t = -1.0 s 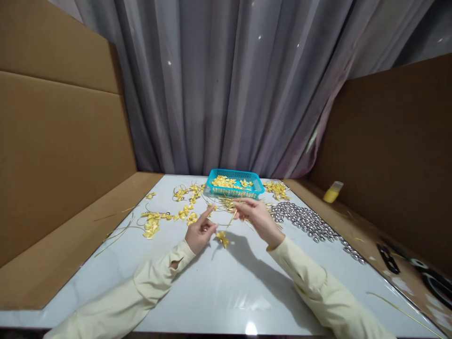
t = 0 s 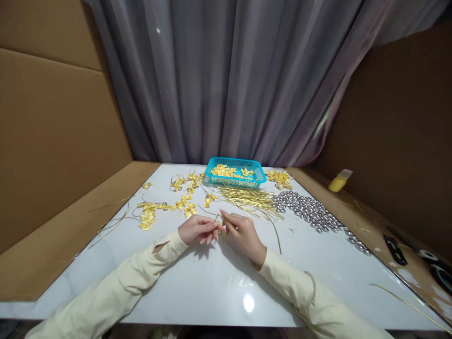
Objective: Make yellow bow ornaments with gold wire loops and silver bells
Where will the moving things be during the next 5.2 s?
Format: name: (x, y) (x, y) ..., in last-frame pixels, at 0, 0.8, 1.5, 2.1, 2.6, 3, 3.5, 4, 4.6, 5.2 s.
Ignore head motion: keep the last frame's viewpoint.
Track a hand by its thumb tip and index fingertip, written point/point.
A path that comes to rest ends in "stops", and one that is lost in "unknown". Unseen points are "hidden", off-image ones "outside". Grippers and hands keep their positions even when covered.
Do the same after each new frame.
gold wire strand: (218, 218) (218, 228) stops
left hand: (221, 223)/(224, 233) (221, 234)/(221, 241) (220, 235)/(220, 231) (219, 230)/(221, 229) (216, 228)/(219, 226) (216, 229)/(220, 226) (215, 229)/(220, 226) stops
right hand: (223, 219)/(216, 212) (223, 231)/(215, 211) (222, 231)/(215, 219) (224, 229)/(217, 219) (223, 227)/(221, 228) (227, 227)/(219, 222) (224, 227)/(218, 226) (223, 226)/(218, 225) (222, 228)/(218, 228) (223, 229)/(217, 230)

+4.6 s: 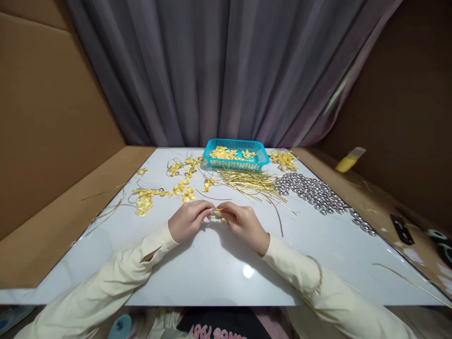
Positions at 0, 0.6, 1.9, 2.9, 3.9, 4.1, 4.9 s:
yellow ribbon bow with silver bell: (222, 218) (222, 218) (222, 218) (222, 218) (244, 200) (248, 201) (252, 204)
gold wire strand: (216, 211) (217, 212) (217, 210) (225, 205) (239, 209) (241, 211) (244, 213)
left hand: (212, 208)/(216, 214) (213, 210)/(217, 214) (213, 212)/(216, 216) (214, 200)/(216, 200) (241, 199)/(236, 204) (247, 199)/(237, 212) (243, 211)/(237, 220)
right hand: (220, 213)/(216, 213) (221, 213)/(216, 215) (218, 214)/(217, 214) (230, 206)/(229, 208) (243, 207)/(244, 209) (245, 206)/(245, 208) (248, 210)/(247, 214)

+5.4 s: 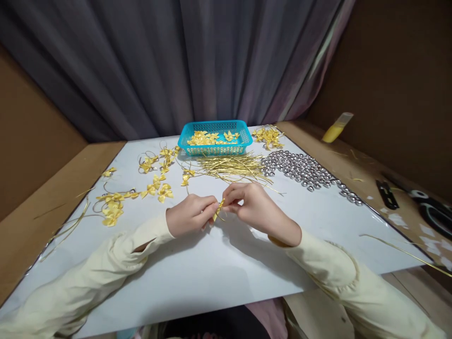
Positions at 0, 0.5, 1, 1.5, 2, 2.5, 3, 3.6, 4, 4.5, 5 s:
yellow ribbon bow with silver bell: (219, 209) (219, 210) (219, 207) (217, 210) (218, 209) (218, 207) (217, 201) (209, 200) (211, 209) (214, 212) (218, 213)
gold wire strand: (220, 217) (221, 217) (223, 220) (223, 220) (220, 215) (222, 217) (217, 209) (215, 207) (217, 214) stops
needle with thin thread: hidden hidden hidden hidden hidden hidden hidden (255, 158) (299, 130) (301, 124) (252, 180)
left hand: (218, 205)/(212, 220) (220, 206)/(215, 220) (219, 210)/(212, 222) (216, 211)/(210, 222) (219, 209)/(212, 220) (219, 206)/(213, 217) (217, 202)/(211, 214) (213, 201)/(203, 213) (216, 208)/(204, 219) (215, 212)/(209, 221) (216, 212)/(213, 223)
right hand: (231, 206)/(223, 214) (232, 207)/(224, 214) (230, 207)/(223, 212) (228, 207)/(222, 211) (231, 206)/(224, 211) (231, 203)/(223, 207) (217, 209)/(218, 210) (280, 146)/(280, 154) (338, 130)/(313, 100) (306, 129)/(306, 119) (259, 184)/(256, 179)

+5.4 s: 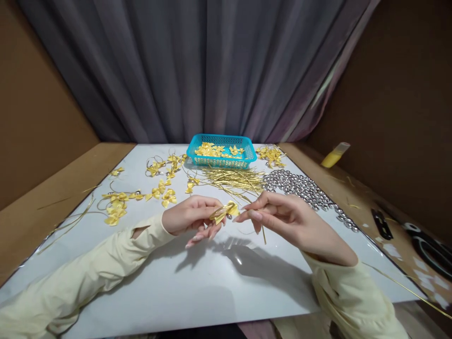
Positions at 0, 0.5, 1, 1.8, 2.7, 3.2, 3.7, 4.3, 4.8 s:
yellow ribbon bow with silver bell: (227, 211) (222, 201) (222, 204) (224, 210) (227, 224) (228, 223) (226, 220) (228, 228) (229, 228)
gold wire strand: (222, 212) (215, 203) (213, 203) (209, 207) (205, 223) (212, 221) (208, 215) (205, 224) (207, 229)
needle with thin thread: (241, 212) (236, 199) (236, 209) (234, 213) (237, 223) (238, 223) (236, 220) (237, 227) hidden
left hand: (225, 209)/(222, 222) (218, 201)/(217, 216) (217, 199)/(214, 216) (217, 206)/(215, 221) (220, 221)/(215, 233) (220, 218)/(215, 232) (219, 214)/(213, 230) (220, 223)/(217, 234) (222, 223)/(216, 235)
right hand: (251, 214)/(248, 221) (249, 201)/(241, 200) (240, 211)/(239, 227) (240, 215)/(237, 229) (250, 220)/(241, 233) (254, 219)/(245, 232) (237, 220)/(243, 234) (252, 225)/(247, 242) (250, 228)/(244, 244)

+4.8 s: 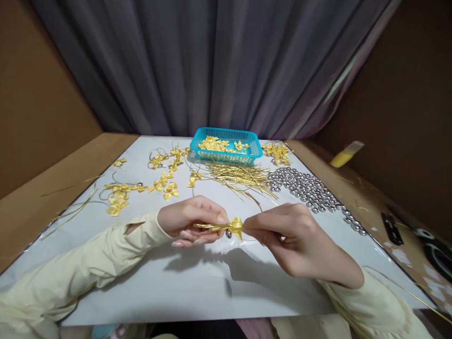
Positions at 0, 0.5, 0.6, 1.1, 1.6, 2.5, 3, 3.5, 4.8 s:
yellow ribbon bow with silver bell: (234, 226) (234, 223) (234, 222) (236, 222) (235, 219) (233, 209) (232, 209) (232, 210) (231, 207)
gold wire strand: (210, 226) (210, 223) (210, 223) (219, 218) (223, 215) (221, 206) (223, 207) (224, 206) (219, 205)
left hand: (226, 220)/(220, 233) (227, 216)/(222, 231) (228, 217)/(223, 231) (232, 218)/(226, 232) (235, 211)/(227, 230) (231, 205)/(225, 221) (236, 205)/(225, 223) (237, 205)/(225, 222) (230, 200)/(226, 219)
right hand: (257, 228)/(250, 244) (248, 225)/(244, 240) (247, 225)/(243, 239) (238, 224)/(246, 240) (239, 222)/(241, 228) (239, 213)/(241, 224) (240, 214)/(242, 223) (239, 217)/(243, 228) (244, 218)/(245, 223)

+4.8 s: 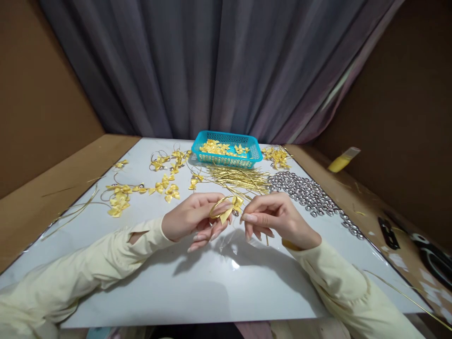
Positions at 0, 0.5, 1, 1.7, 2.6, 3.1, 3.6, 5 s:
yellow ribbon bow with silver bell: (232, 208) (232, 209) (234, 215) (234, 217) (234, 222) (234, 231) (233, 221) (226, 236)
gold wire strand: (222, 206) (222, 208) (219, 210) (219, 210) (215, 214) (216, 222) (219, 219) (221, 242)
needle with thin thread: (241, 218) (243, 218) (242, 225) (243, 225) (245, 230) (244, 236) hidden (272, 207)
left hand: (232, 201)/(228, 220) (231, 203)/(226, 221) (227, 210)/(225, 223) (227, 211)/(225, 225) (229, 217)/(223, 230) (231, 227)/(224, 236) (235, 220)/(225, 231) (222, 235)/(213, 244)
right hand: (245, 219)/(246, 225) (248, 218)/(248, 227) (247, 225)/(246, 232) (248, 227)/(248, 235) (249, 231)/(248, 240) (247, 237)/(249, 250) (239, 225)/(238, 234) (282, 205)/(284, 220)

